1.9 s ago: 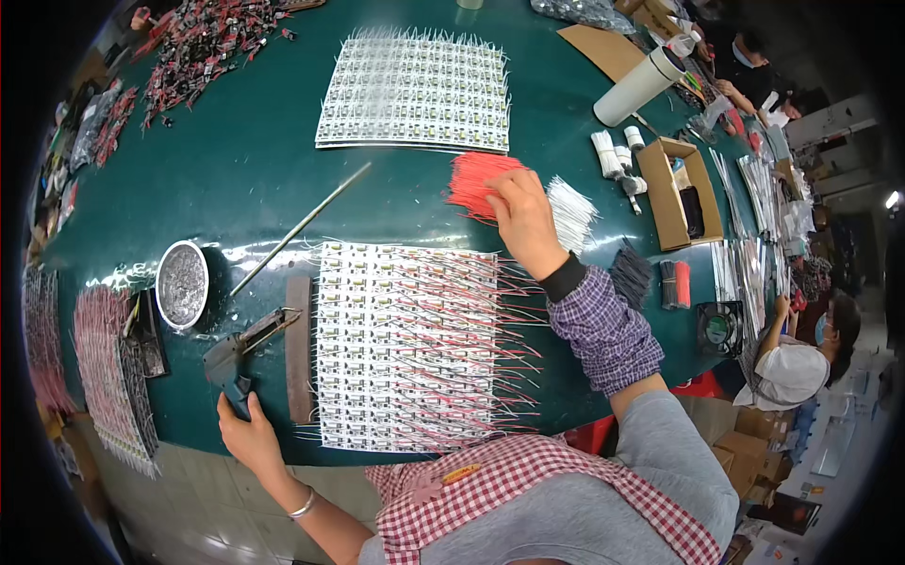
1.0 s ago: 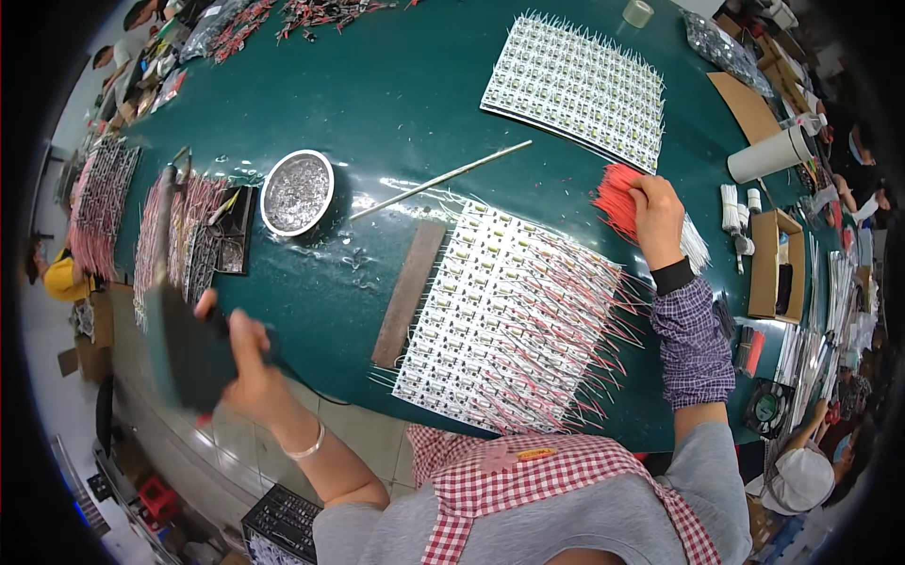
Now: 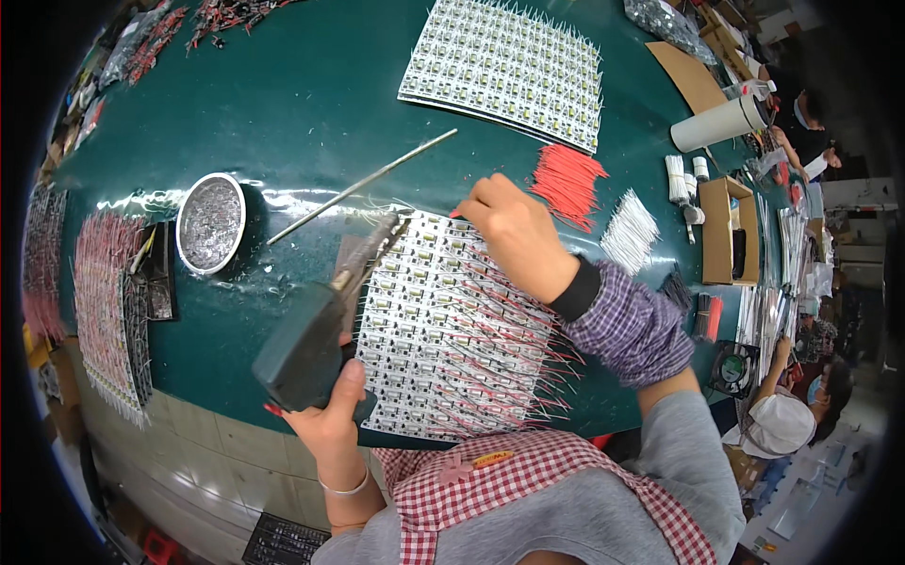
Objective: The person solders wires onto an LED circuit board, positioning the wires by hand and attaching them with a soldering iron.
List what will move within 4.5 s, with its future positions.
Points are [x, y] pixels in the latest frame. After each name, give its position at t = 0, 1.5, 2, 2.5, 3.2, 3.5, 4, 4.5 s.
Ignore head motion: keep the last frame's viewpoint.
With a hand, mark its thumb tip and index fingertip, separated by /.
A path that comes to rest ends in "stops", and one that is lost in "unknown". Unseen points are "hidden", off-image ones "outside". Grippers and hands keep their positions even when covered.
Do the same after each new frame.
green soldering gun: [314, 336] [382, 302] [354, 321] [365, 330] [377, 323] [358, 339] [359, 347] [373, 347]
small bunch of red wires: [457, 213] [448, 231] [448, 232] [443, 247] [444, 248] [442, 248] [439, 265] [437, 264]
left hand: [354, 362]/[319, 326] [402, 324]/[387, 318] [380, 344]/[362, 328] [386, 349]/[364, 337] [398, 348]/[380, 335] [385, 355]/[365, 341] [384, 361]/[366, 354] [391, 366]/[376, 358]
right hand: [485, 224]/[478, 220] [474, 243]/[458, 224] [468, 244]/[459, 227] [471, 259]/[455, 238] [468, 263]/[453, 240] [461, 263]/[456, 243] [469, 282]/[449, 260] [466, 279]/[447, 259]

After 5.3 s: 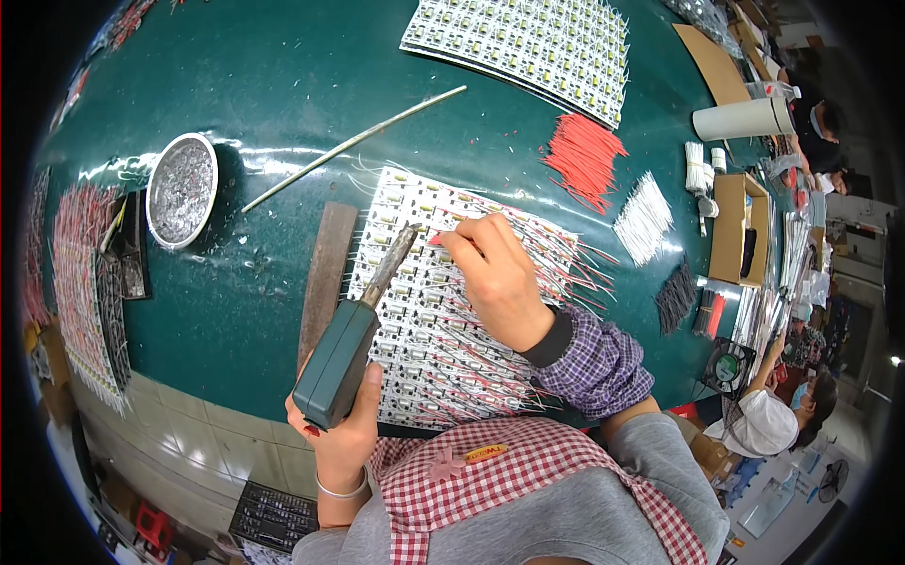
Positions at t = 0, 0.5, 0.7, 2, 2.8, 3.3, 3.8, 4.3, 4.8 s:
green soldering gun: [344, 349] [345, 357] [349, 359] [345, 378] [354, 374] [340, 390] [350, 395] [353, 393] [345, 401]
small bunch of red wires: [436, 240] [430, 257] [429, 260] [424, 276] [421, 278] [421, 277] [418, 296] stops
left hand: [373, 365]/[348, 351] [372, 373]/[349, 360] [373, 377]/[351, 365] [368, 395]/[348, 381] [373, 393]/[358, 391] [365, 403]/[343, 387] [368, 408]/[351, 400] stops
right hand: [462, 260]/[450, 237] [458, 271]/[440, 253] [459, 273]/[440, 252] [460, 290]/[436, 272] [454, 290]/[431, 273] [453, 290]/[432, 272] [453, 309]/[428, 291] [446, 309]/[426, 292] [446, 310]/[428, 294]

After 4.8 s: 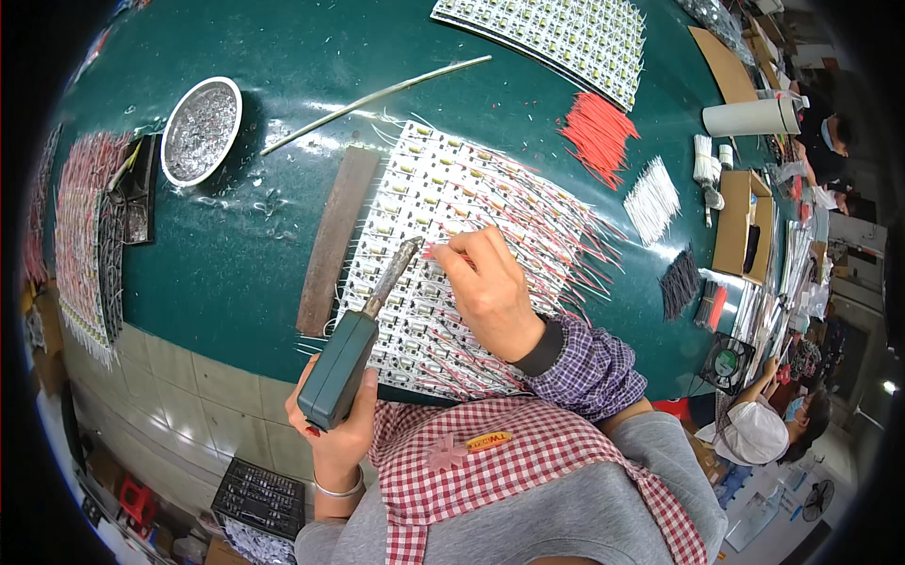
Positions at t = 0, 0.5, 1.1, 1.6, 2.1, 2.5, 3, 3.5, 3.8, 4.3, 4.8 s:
green soldering gun: [345, 356] [340, 364] [351, 365] [339, 377] [336, 382] [347, 382] [347, 381] [338, 395] [343, 388] [335, 397] [344, 398]
small bunch of red wires: [428, 253] [426, 269] [422, 269] [421, 269] [420, 286] [417, 287] [418, 288] [418, 288] [419, 287] [412, 307] [409, 308]
left hand: [367, 372]/[350, 360] [362, 378]/[346, 366] [368, 384]/[354, 378] [360, 391]/[344, 380] [360, 396]/[342, 383] [364, 400]/[350, 391] [365, 400]/[354, 395] [358, 408]/[345, 396] [362, 404]/[349, 393] [355, 410]/[341, 396] [361, 412]/[349, 408]
right hand: [457, 269]/[441, 249] [458, 282]/[438, 264] [453, 282]/[434, 263] [451, 287]/[434, 266] [448, 296]/[431, 281] [444, 298]/[426, 283] [447, 299]/[427, 284] [446, 304]/[427, 285] [448, 302]/[430, 286] [438, 315]/[423, 303] [437, 315]/[419, 303]

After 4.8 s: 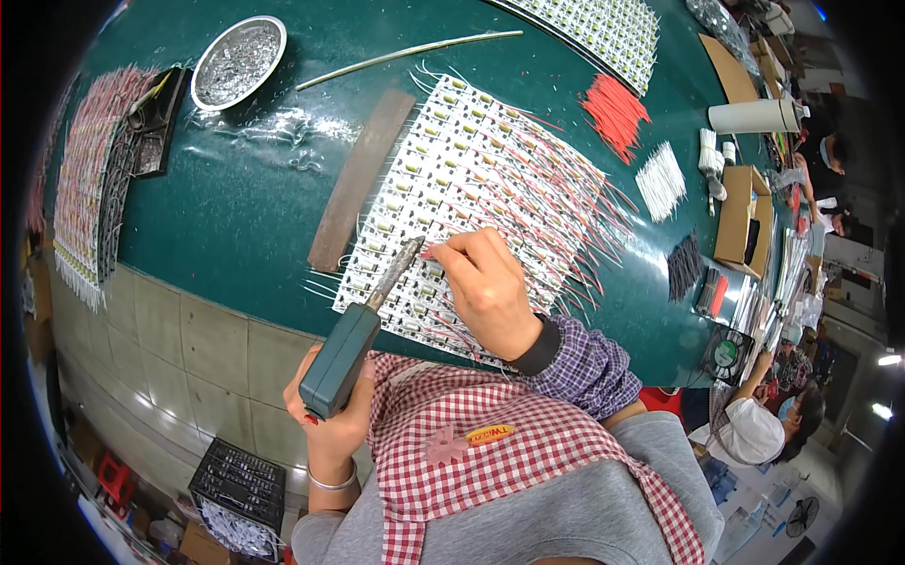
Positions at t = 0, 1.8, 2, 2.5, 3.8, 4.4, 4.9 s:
green soldering gun: [348, 347] [346, 362] [346, 362] [337, 370] [339, 376] [324, 379] [321, 386]
small bunch of red wires: [427, 254] [421, 272] [421, 271] [420, 272] [415, 292] [415, 289] [414, 298]
left hand: [364, 365]/[352, 358] [361, 381]/[349, 372] [361, 380]/[350, 373] [355, 385]/[343, 376] [353, 394]/[342, 386] [344, 396]/[330, 381] [345, 400]/[326, 381]
right hand: [454, 266]/[439, 248] [443, 280]/[432, 266] [446, 283]/[433, 266] [447, 285]/[432, 270] [436, 296]/[426, 288] [436, 296]/[426, 290] [442, 312]/[427, 297]

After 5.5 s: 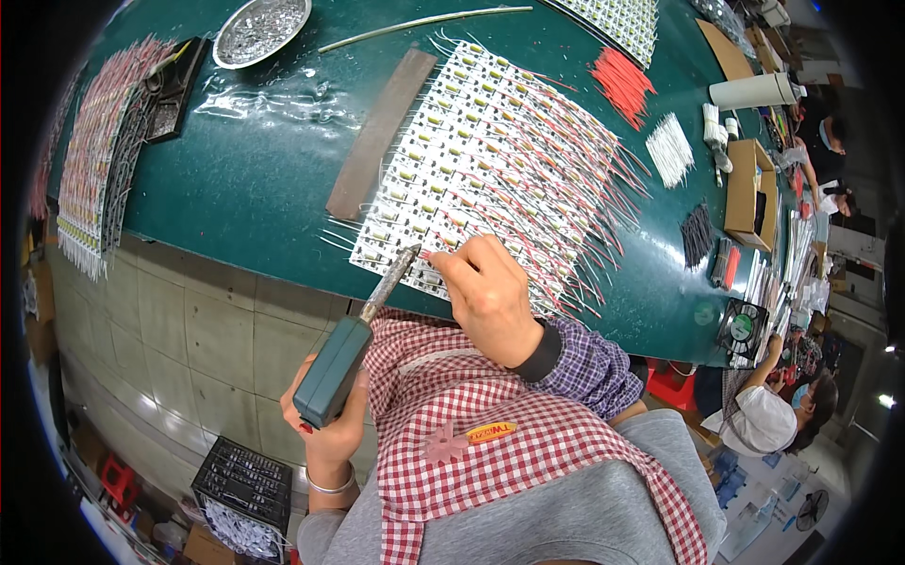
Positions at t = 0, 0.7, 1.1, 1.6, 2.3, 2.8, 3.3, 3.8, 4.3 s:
green soldering gun: [341, 359] [332, 366] [333, 370] [338, 375] [332, 383] [286, 391] [322, 387] [336, 376] [113, 496]
small bunch of red wires: [426, 256] [426, 255] [426, 259] [419, 272] stops
left hand: [357, 377]/[344, 363] [353, 380]/[340, 368] [354, 383]/[338, 368] [356, 393]/[343, 380] [358, 398]/[340, 385] [316, 399]/[293, 384] [344, 401]/[324, 384] [355, 397]/[340, 387] [138, 462]/[101, 450]
right hand: [447, 269]/[436, 257] [444, 265]/[436, 257] [447, 265]/[439, 257] [439, 282]/[431, 273] [438, 281]/[429, 273] stops

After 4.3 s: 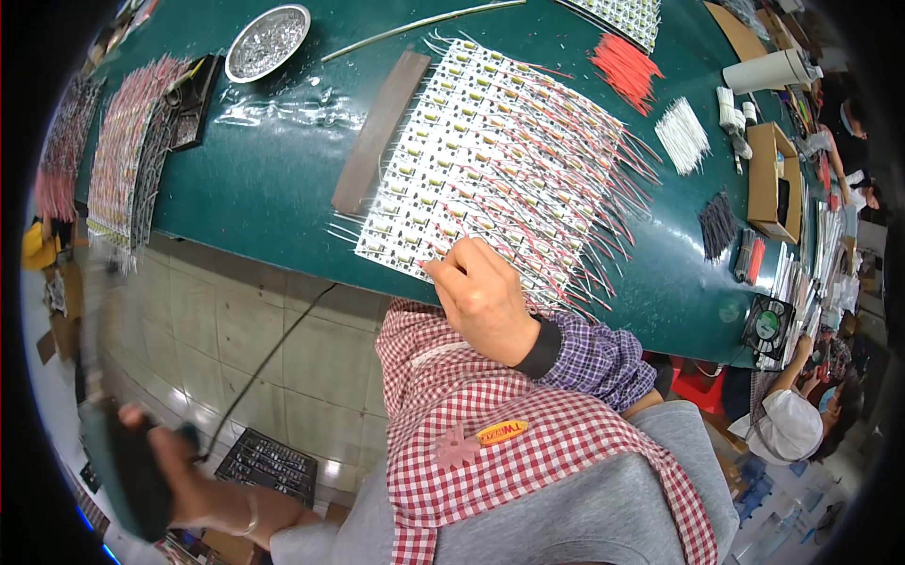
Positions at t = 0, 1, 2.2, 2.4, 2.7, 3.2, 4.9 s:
green soldering gun: [120, 452] [320, 184] [328, 149] [331, 144] [339, 131] [346, 127] [432, 123]
small bunch of white wires: hidden hidden [699, 135] [695, 102] [583, 60] [613, 60] hidden
left hand: [149, 423]/[115, 411] [356, 220]/[327, 180] [371, 175]/[336, 137] [377, 167]/[340, 133] [390, 158]/[355, 124] [390, 150]/[357, 123] [453, 142]/[432, 134]
right hand: [439, 274]/[431, 265] [630, 95]/[630, 90] [704, 136]/[704, 131] [706, 112]/[702, 101] [599, 77]/[598, 74] [630, 76]/[622, 65] unknown

